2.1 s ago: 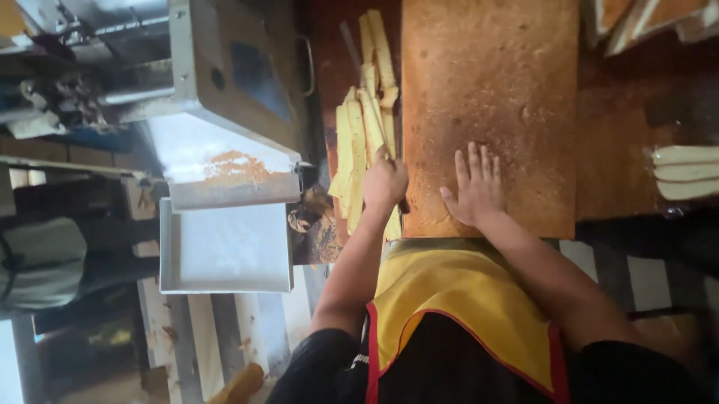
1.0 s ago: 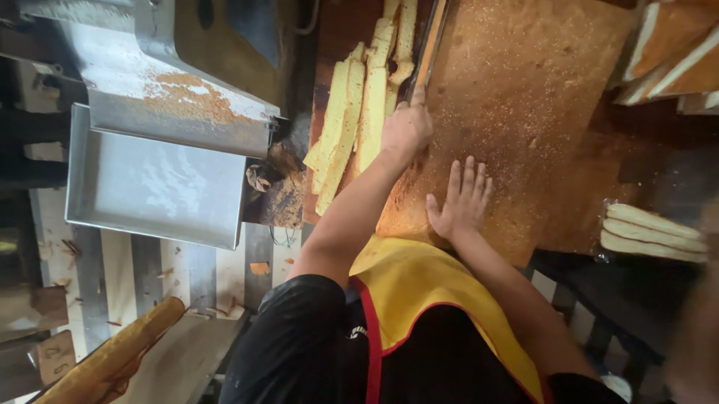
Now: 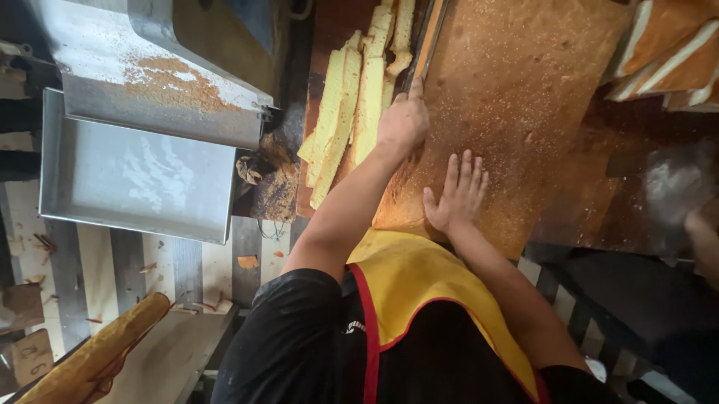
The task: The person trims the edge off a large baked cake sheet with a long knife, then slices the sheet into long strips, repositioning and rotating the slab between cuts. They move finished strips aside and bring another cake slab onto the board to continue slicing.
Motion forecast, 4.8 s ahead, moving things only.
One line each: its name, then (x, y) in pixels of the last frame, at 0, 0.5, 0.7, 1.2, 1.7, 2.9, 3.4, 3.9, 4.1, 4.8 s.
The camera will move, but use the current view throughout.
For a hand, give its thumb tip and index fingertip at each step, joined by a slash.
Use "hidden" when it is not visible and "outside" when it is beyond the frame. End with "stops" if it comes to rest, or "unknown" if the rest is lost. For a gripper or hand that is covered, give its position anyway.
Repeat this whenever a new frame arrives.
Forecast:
long knife with dark handle: (431, 45) (431, 43) (432, 42) (430, 38) (430, 44) (439, 30) (443, 32) (439, 38) (437, 40) (429, 71)
left hand: (415, 104)/(410, 74) (418, 104)/(412, 77) (418, 104)/(411, 77) (420, 89)/(412, 65) (416, 96)/(412, 68) (429, 88)/(423, 74) (435, 79)/(430, 66) (428, 81)/(425, 71) (426, 86)/(419, 77) (425, 137)/(410, 97)
right hand: (428, 189)/(458, 154) (427, 187)/(456, 152) (427, 187)/(456, 150) (427, 186)/(455, 149) (428, 185)/(455, 149) (421, 183)/(433, 149) (422, 183)/(434, 149) (422, 184)/(433, 150) (421, 183)/(433, 150) (418, 177)/(430, 145)

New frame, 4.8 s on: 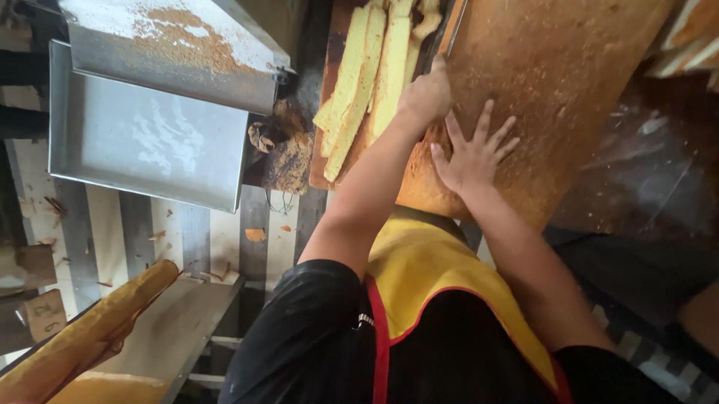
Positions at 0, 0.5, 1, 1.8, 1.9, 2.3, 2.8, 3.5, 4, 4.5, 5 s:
large golden-brown cake sheet on its tray: (528, 84) (528, 84) (528, 84) (528, 84) (528, 84) (528, 84) (528, 84) (520, 68) (501, 64) (505, 94) (512, 163)
long knife with dark handle: (456, 31) (444, 67) (430, 109) (417, 125) (411, 134) (406, 146) (402, 160) (392, 107) (359, 88) (344, 92) (307, 53)
left hand: (445, 105)/(433, 61) (433, 135)/(420, 92) (406, 174)/(401, 137) (394, 193)/(391, 160) (393, 202)/(386, 169) (387, 213)/(376, 181) (382, 218)/(368, 190) (378, 176)/(364, 167) (372, 169)/(371, 173) (340, 194)/(348, 188) (293, 206)/(298, 203)
right hand: (434, 147)/(449, 113) (440, 142)/(454, 105) (441, 134)/(456, 99) (437, 129)/(453, 93) (436, 130)/(452, 95) (436, 127)/(452, 91) (437, 125)/(453, 90) (546, 186)/(560, 184) (527, 193)/(510, 184) (525, 227)/(508, 217) (484, 297)/(466, 278)

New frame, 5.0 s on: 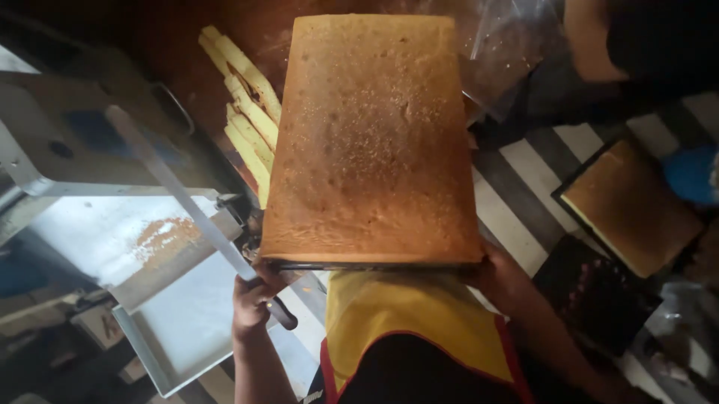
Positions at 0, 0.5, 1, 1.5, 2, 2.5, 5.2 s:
large golden-brown cake sheet on its tray: (373, 132) (401, 132) (392, 100) (378, 104) (405, 69) (387, 70) (387, 70)
long knife with dark handle: (189, 205) (137, 107) (264, 139) (212, 146) (225, 114) (264, 173) (306, 151)
left hand: (268, 294)/(270, 289) (257, 223)/(262, 214) (344, 227)/(337, 223) (299, 217)/(296, 207) (299, 168)/(296, 160) (320, 212)/(317, 212) (334, 194)/(320, 179)
right hand: (478, 237)/(456, 233) (461, 269)/(435, 260) (455, 202)/(412, 212) (442, 160)/(412, 148) (428, 159)/(414, 161) (390, 210)/(387, 210) unknown

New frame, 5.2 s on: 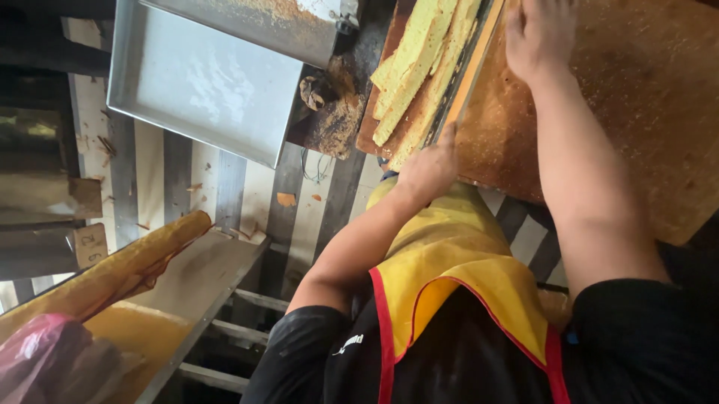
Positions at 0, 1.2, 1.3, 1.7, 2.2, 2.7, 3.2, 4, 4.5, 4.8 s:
large golden-brown cake sheet on its tray: (601, 101) (601, 101) (601, 101) (601, 101) (601, 101) (601, 101) (601, 101) (655, 86) (659, 104) (647, 124)
long knife with dark handle: (472, 84) (467, 94) (465, 98) (458, 122) (446, 136) (445, 121) (406, 98) outside outside outside
left hand: (449, 152)/(447, 120) (452, 171)/(438, 132) (444, 170)/(435, 137) (436, 188)/(426, 157) (421, 201)/(409, 176) (419, 184)/(410, 182) (410, 142)/(402, 135) outside outside outside

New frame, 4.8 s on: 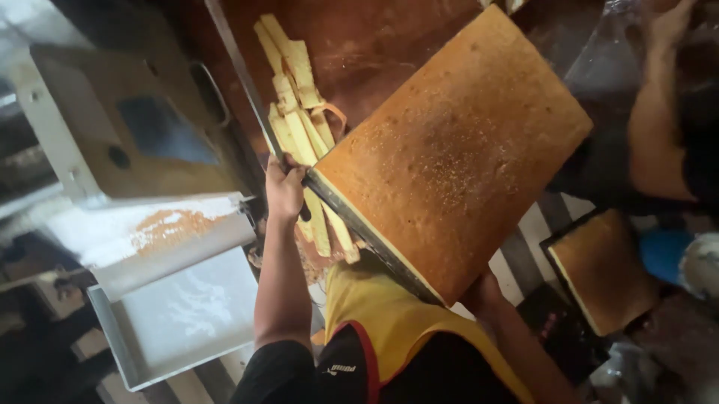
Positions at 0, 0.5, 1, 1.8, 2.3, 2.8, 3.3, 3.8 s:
large golden-brown cake sheet on its tray: (455, 157) (428, 159) (411, 135) (391, 115) (416, 107) (386, 118) (408, 91) (408, 91)
long knife with dark handle: (247, 88) (247, 203) (302, 224) (267, 313) (247, 296) (227, 183) (215, 184) (201, 184)
left hand: (300, 171)/(293, 164) (321, 263)/(316, 259) (363, 268)/(358, 267) (322, 333)/(314, 335) (295, 331)/(295, 332) (286, 268)/(279, 255) unknown
right hand: (476, 253)/(451, 248) (520, 217)/(507, 213) (519, 161)/(514, 171) (494, 178)/(494, 176) (501, 175)/(506, 179) (500, 166)/(498, 168) (545, 137)/(548, 132) (566, 52)/(573, 25)

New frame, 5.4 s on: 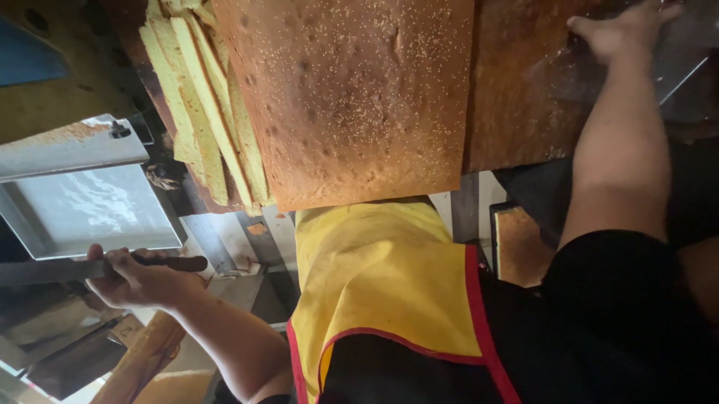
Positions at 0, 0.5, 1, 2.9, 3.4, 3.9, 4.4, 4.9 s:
long knife with dark handle: (56, 270) (46, 283) (84, 198) outside outside outside outside (376, 52)
small dark measuring block: hidden hidden (379, 127) hidden hidden outside (397, 2) (405, 79)
left hand: (112, 256)/(93, 249) (131, 264)/(113, 257) (207, 254)/(202, 247) (373, 161)/(343, 76) (394, 110)/(360, 41) (391, 125)/(354, 58) (396, 142)/(360, 81) (397, 177)/(366, 122)

